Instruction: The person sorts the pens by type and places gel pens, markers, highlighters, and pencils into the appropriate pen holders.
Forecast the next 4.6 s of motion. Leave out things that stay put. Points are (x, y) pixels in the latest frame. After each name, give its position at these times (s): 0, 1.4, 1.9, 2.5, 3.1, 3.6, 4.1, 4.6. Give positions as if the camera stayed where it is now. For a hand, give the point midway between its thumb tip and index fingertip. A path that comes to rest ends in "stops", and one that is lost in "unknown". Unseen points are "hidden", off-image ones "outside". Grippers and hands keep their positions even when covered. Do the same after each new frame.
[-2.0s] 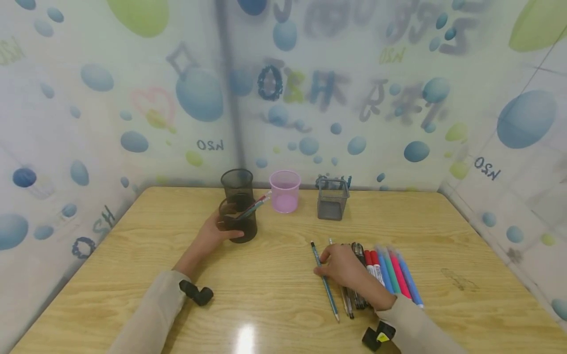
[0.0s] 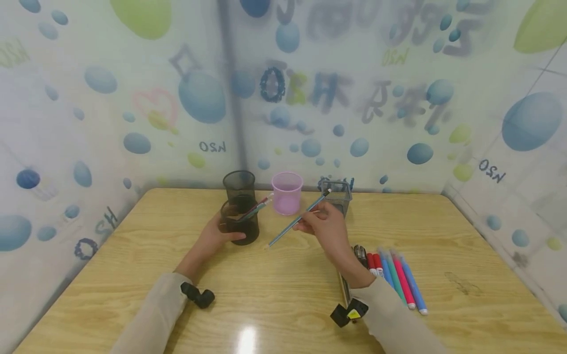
blue pencil: (298, 219) (269, 204) (258, 208) (252, 212) stops
right hand: (300, 213) (275, 198) (272, 197) (269, 195) (274, 196) (304, 215) (322, 253) (332, 261)

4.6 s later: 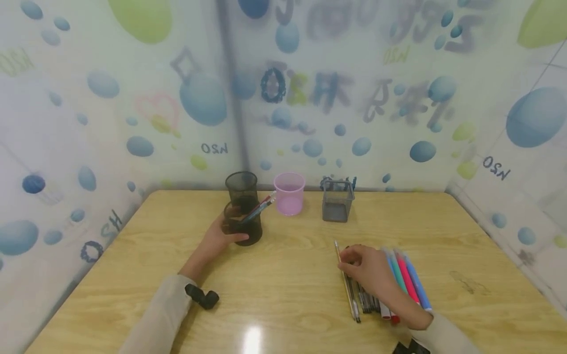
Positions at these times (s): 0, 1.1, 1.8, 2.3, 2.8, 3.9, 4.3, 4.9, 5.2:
yellow pencil: (345, 280) (337, 281) (336, 282) (325, 255) (318, 206) (278, 200) (271, 203) stops
right hand: (335, 261) (325, 272) (326, 273) (318, 247) (305, 214) (274, 201) (271, 201) stops

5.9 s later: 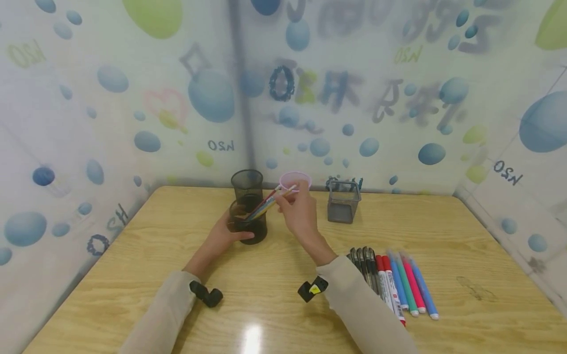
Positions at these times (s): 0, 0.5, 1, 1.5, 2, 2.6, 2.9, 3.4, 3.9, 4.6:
black mesh pen holder: (248, 221) (248, 221) (248, 221) (248, 221) (248, 221) (249, 220) (247, 220) (226, 216) (213, 206) (204, 196)
yellow pencil: (269, 205) (268, 206) (266, 205) (266, 205) (262, 208) (261, 208) (260, 208) (238, 204) (224, 194) (214, 183)
left hand: (244, 221) (244, 221) (244, 221) (244, 221) (244, 221) (243, 217) (241, 217) (219, 213) (206, 203) (198, 195)
right hand: (277, 191) (275, 193) (276, 190) (275, 194) (277, 199) (304, 225) (316, 236) (352, 254) (356, 260) (351, 271)

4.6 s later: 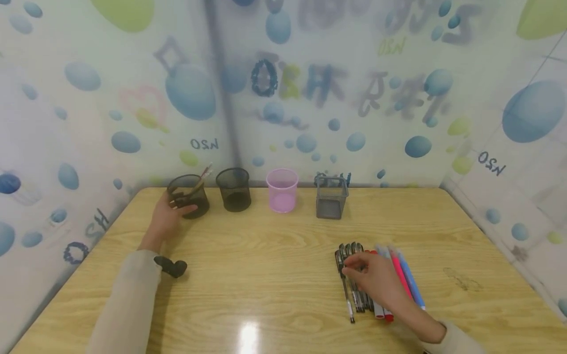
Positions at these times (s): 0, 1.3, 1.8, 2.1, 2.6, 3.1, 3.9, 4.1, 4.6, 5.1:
black mesh pen holder: (234, 189) (234, 190) (235, 190) (236, 196) (238, 212) (238, 217) (243, 220) stops
black gel pen: (345, 286) (340, 287) (336, 287) (336, 288) (338, 285) (327, 249) (300, 198) (291, 192) (267, 198) (260, 209)
left hand: (182, 196) (222, 194) (227, 191) (228, 197) (233, 212) (235, 215) (241, 220) stops
right hand: (339, 268) (329, 270) (325, 270) (326, 269) (328, 270) (325, 230) (307, 186) (295, 185) (270, 194) (261, 199)

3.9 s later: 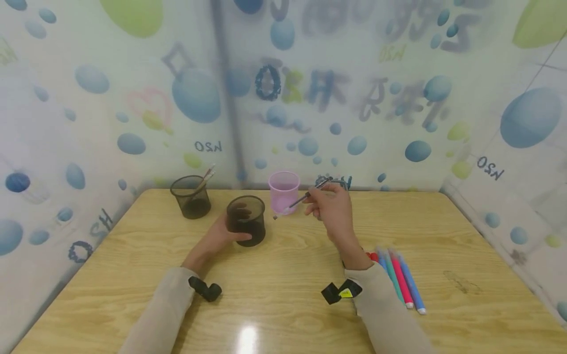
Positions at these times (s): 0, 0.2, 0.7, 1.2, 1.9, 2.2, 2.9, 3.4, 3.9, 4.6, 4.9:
black gel pen: (302, 200) (293, 193) (269, 199) (262, 210) stops
right hand: (309, 187) (297, 186) (272, 195) (264, 200) (261, 197) (260, 200) (276, 198) (304, 218) (332, 250) (337, 259) (336, 261)

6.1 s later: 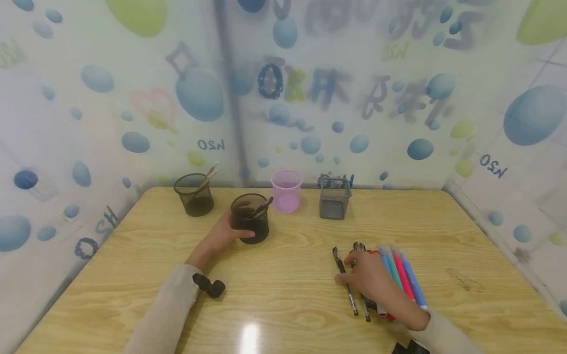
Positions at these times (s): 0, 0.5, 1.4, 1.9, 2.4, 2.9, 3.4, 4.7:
black gel pen: (346, 281) (344, 280) (324, 218) (301, 199) (280, 198) (269, 205) (267, 206) (262, 208)
right hand: (335, 272) (334, 268) (321, 209) (302, 191) (281, 193) (272, 198) (267, 199) (263, 200)

